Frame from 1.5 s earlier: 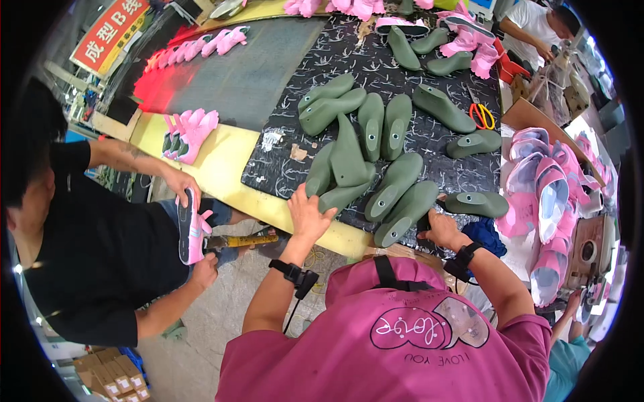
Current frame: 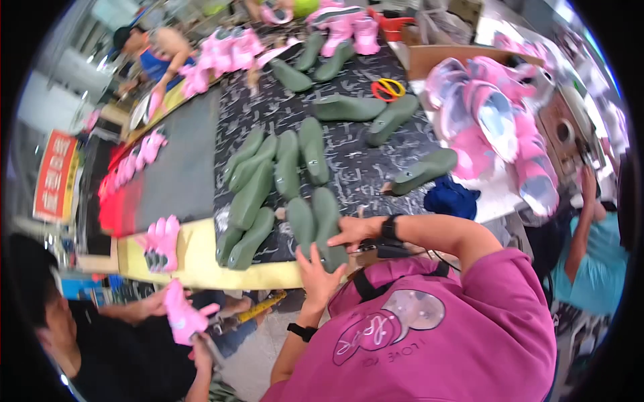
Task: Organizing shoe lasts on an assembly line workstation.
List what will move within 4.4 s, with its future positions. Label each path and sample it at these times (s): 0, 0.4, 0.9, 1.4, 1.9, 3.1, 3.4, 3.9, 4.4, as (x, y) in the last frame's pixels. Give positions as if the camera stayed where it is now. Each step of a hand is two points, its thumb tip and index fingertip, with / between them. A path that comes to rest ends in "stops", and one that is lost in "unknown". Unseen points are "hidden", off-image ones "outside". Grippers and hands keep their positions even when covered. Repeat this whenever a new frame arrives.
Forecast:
green shoe last: (301, 224) (280, 222) stops
green shoe last: (328, 226) (305, 215) (305, 209) stops
green shoe last: (423, 171) (423, 171) (407, 171) (352, 199) stops
green shoe last: (392, 120) (392, 120) (392, 120) (392, 120) (392, 120) (389, 125) (347, 145) (337, 175) (337, 175)
green shoe last: (348, 108) (348, 108) (348, 108) (344, 110) (344, 116) (290, 63) stops
left hand: (338, 264)/(315, 244) (314, 250)/(288, 233) (315, 234)/(293, 222) (319, 242)/(298, 232) (323, 247)/(303, 237) (320, 235)/(301, 233) (320, 232)/(301, 230) stops
right hand: (328, 244)/(345, 249) (320, 227)/(320, 219) (380, 186)/(391, 169) (355, 126)/(355, 108) (352, 126)/(353, 109) (379, 142)/(381, 115) (341, 171)/(338, 145) (354, 207)/(349, 180) (395, 215)/(394, 192)

